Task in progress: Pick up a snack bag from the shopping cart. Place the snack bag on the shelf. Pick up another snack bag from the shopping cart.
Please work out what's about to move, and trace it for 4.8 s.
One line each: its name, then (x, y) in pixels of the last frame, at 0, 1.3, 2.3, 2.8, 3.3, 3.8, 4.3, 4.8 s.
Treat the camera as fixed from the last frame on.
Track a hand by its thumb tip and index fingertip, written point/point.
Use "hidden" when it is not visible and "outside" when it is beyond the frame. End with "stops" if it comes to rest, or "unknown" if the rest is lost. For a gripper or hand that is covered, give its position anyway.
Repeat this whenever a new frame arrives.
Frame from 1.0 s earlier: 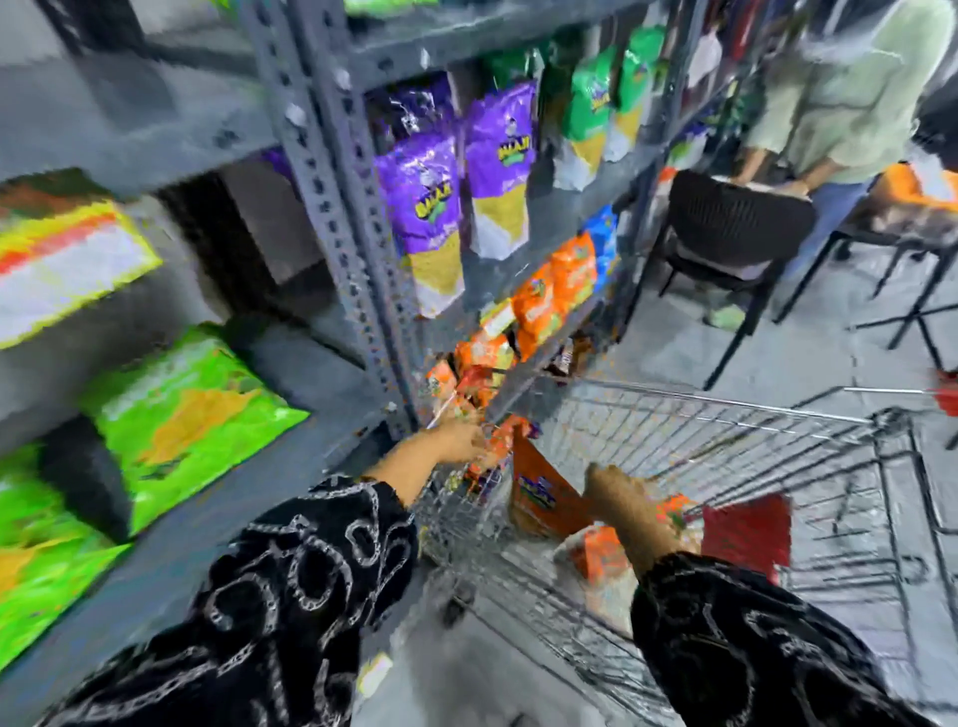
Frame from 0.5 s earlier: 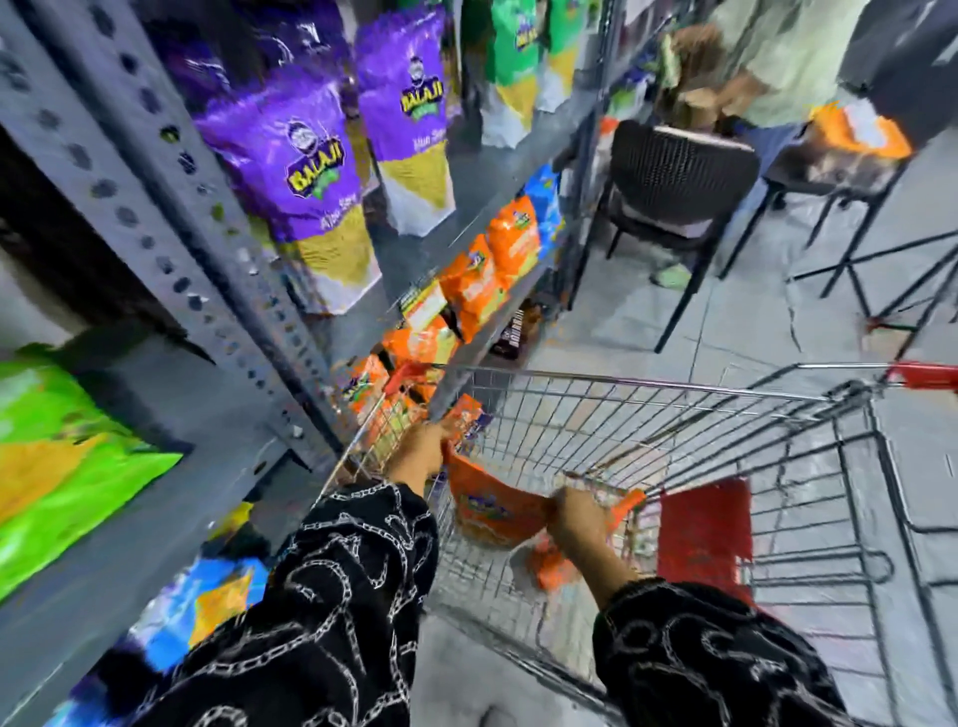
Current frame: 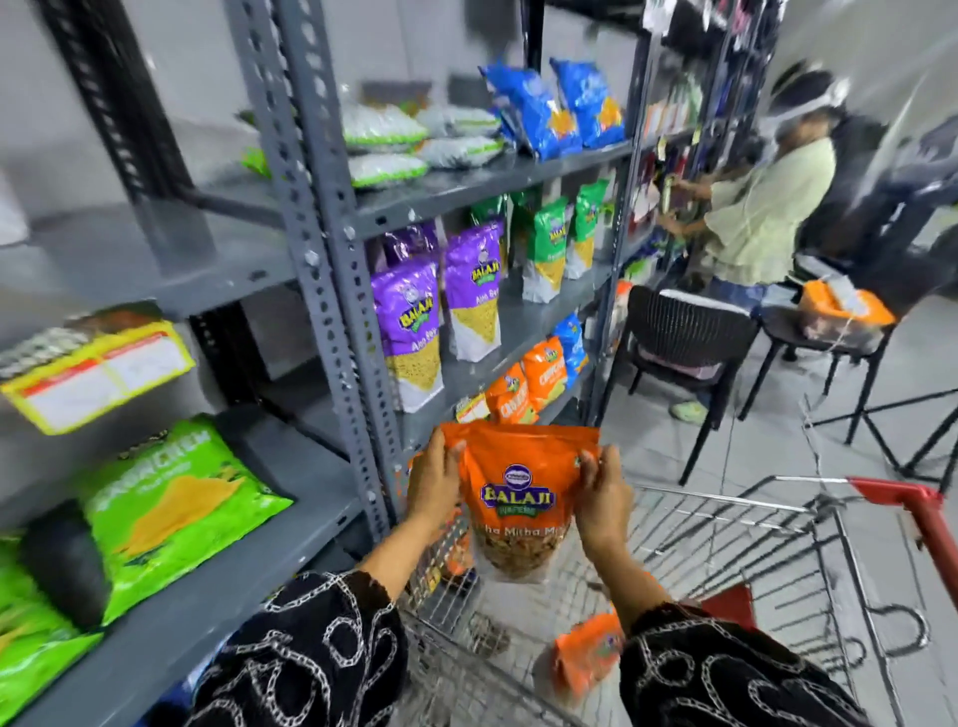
orange Balaji Tikha Mitha Mix snack bag: (584, 657) hidden hidden (585, 645) (587, 647) (572, 623) (571, 448) (321, 116)
right hand: (588, 450)/(591, 473) outside (279, 252)/(292, 262) (632, 596)/(619, 579) (648, 611)/(618, 580) (645, 590)/(645, 592) (656, 366)/(664, 370) outside

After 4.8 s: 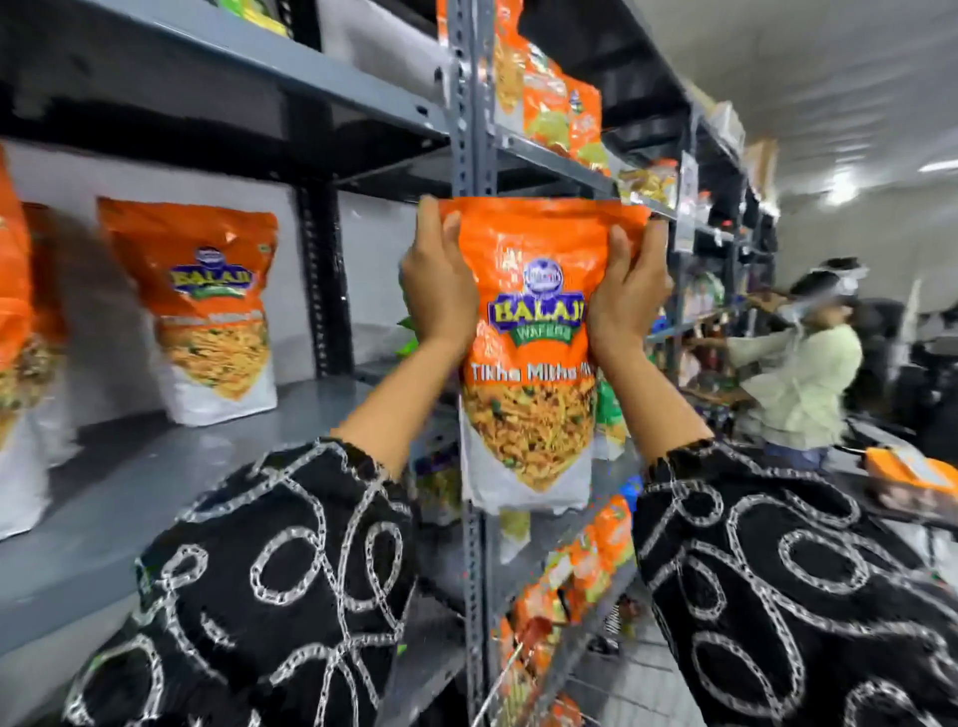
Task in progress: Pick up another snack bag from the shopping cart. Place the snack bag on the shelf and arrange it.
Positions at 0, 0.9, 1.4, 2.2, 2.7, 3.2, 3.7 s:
orange Balaji Tikha Mitha Mix snack bag: (12, 360) (12, 360) (12, 360) outside outside stops
orange Balaji Tikha Mitha Mix snack bag: (534, 355) (342, 315) (345, 310) (345, 310) (345, 310) (279, 314) (247, 315)
left hand: (441, 214)/(432, 215) (256, 192)/(210, 182) outside outside (143, 364)/(66, 321) (315, 424)/(246, 370) (277, 413)/(210, 398)
right hand: (628, 230)/(625, 246) (398, 211)/(414, 199) (167, 266)/(230, 227) outside/(22, 419) (232, 334)/(283, 318) (296, 339)/(330, 354) (226, 411)/(298, 358)

